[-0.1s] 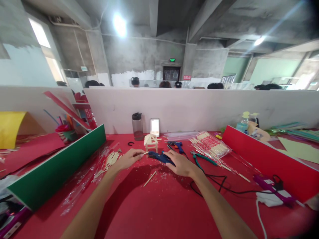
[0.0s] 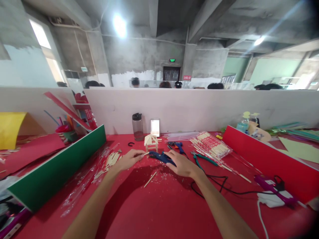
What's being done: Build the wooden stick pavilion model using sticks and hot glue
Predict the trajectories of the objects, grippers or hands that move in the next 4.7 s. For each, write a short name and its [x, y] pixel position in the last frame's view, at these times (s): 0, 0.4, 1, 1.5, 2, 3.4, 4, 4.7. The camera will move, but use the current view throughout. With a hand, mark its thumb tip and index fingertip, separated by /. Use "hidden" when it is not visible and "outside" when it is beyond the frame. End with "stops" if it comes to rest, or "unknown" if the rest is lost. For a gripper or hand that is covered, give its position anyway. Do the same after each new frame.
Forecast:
dark blue pipe cutter: [161, 158] [161, 158] [160, 157] [160, 156] [160, 156] [162, 154] [161, 158] [161, 164]
left hand: [145, 156]/[145, 158] [148, 157]/[148, 163] [148, 156]/[144, 163] [147, 156]/[143, 162] [148, 156]/[145, 163] [150, 156]/[150, 160] [150, 158]/[148, 165] [149, 151]/[148, 154]
right hand: [167, 164]/[163, 154] [166, 165]/[162, 153] [167, 163]/[162, 153] [168, 162]/[163, 153] [165, 161]/[163, 154] [166, 154]/[169, 162] [162, 158]/[167, 166] [158, 166]/[167, 164]

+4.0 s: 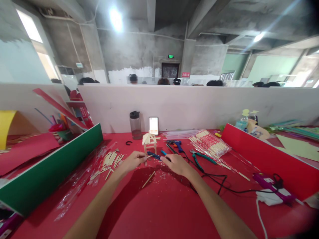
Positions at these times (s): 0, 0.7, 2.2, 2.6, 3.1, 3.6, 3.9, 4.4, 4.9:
dark blue pipe cutter: [159, 157] [159, 164] [162, 172] stops
left hand: [149, 158]/[146, 165] [147, 151]/[146, 153] [146, 149]/[145, 151] stops
right hand: [161, 157]/[166, 166] [157, 165]/[166, 163] [158, 171]/[163, 164] [157, 172]/[162, 164] [166, 159]/[167, 157] [175, 154]/[174, 155] [181, 149]/[181, 149] [173, 152]/[173, 152] [162, 178]/[166, 165]

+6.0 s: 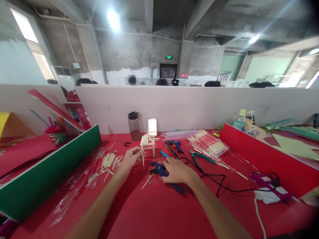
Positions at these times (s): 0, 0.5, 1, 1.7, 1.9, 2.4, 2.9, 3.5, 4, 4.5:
light blue pen: [165, 155] [165, 155] [165, 155] [165, 155] [164, 156] [163, 148] [157, 145] [144, 147] stops
right hand: [162, 179]/[163, 168] [161, 182]/[162, 167] [161, 182]/[163, 168] [170, 154]/[169, 154] [168, 158]/[168, 156] [167, 151]/[166, 149] [163, 147]/[163, 146] [149, 146]/[148, 146] [148, 148]/[147, 147] [147, 148]/[146, 148]

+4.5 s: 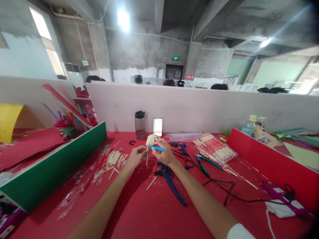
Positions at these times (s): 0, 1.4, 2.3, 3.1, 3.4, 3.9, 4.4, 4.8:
wooden stick: [148, 155] [150, 159] [158, 158] [154, 158] [155, 158] [158, 158] stops
light blue pen: [157, 148] [175, 157] [174, 152] [174, 148] [173, 149] [174, 150] [178, 147] [173, 149]
left hand: [151, 150]/[149, 152] [154, 153]/[152, 156] [161, 154]/[160, 154] [158, 153]/[157, 154] [159, 153]/[158, 155] [161, 155]/[161, 155] stops
right hand: [154, 148]/[152, 147] [174, 161]/[171, 159] [163, 152]/[165, 153] [173, 146]/[169, 148] [171, 147]/[166, 149] [171, 145]/[168, 149] [171, 145]/[171, 149] [169, 152]/[169, 154]

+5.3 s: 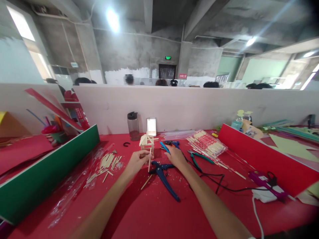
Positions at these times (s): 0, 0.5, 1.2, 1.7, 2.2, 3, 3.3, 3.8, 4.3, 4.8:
dark blue pipe cutter: [160, 171] [161, 173] [162, 159] [161, 159] [161, 158] [161, 158] [161, 158] [159, 156] [157, 159] [156, 161]
wooden stick: [150, 160] [147, 162] [143, 157] [144, 158] [144, 158] [143, 158] [143, 158] [142, 158] [141, 166] [139, 175]
left hand: [153, 155]/[153, 156] [151, 158]/[150, 160] [149, 155]/[146, 160] [150, 157]/[149, 161] [150, 157]/[149, 161] [149, 157]/[148, 161] [149, 157]/[147, 161] [148, 157]/[145, 162] [147, 160]/[147, 153] [146, 166]/[152, 160]
right hand: [165, 154]/[164, 146] [160, 184]/[163, 166] [163, 164]/[163, 161] [163, 164]/[162, 161] [164, 164]/[162, 161] [163, 164]/[162, 160] [164, 164]/[162, 160] [163, 160]/[160, 157] [161, 158]/[163, 161] [159, 159]/[164, 164]

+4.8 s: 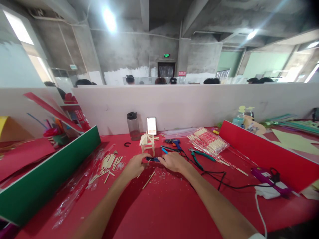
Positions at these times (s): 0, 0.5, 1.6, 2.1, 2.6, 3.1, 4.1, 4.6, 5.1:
dark blue pipe cutter: [157, 160] [156, 158] [160, 164] [163, 171] stops
blue hot glue gun: [176, 143] [176, 143] [176, 143] [176, 143] [176, 143] [176, 143] [176, 143] [177, 145] [181, 134]
short wooden stick piece: hidden hidden hidden [143, 154] [142, 153] [141, 151] [141, 150] [139, 148] [141, 147]
left hand: [147, 165]/[152, 159] [146, 164]/[150, 159] [145, 159]/[146, 161] [145, 155]/[147, 156] [144, 153]/[145, 155] [142, 155]/[143, 156] [141, 153]/[142, 155] [139, 152]/[141, 153] [142, 155]/[144, 155]
right hand: [159, 158]/[165, 163] [158, 156]/[165, 162] [158, 165]/[166, 163] [158, 169]/[163, 162] [174, 151]/[175, 149] [176, 152]/[174, 150] [178, 148]/[178, 147] [179, 148]/[181, 144] [178, 147]/[179, 142]

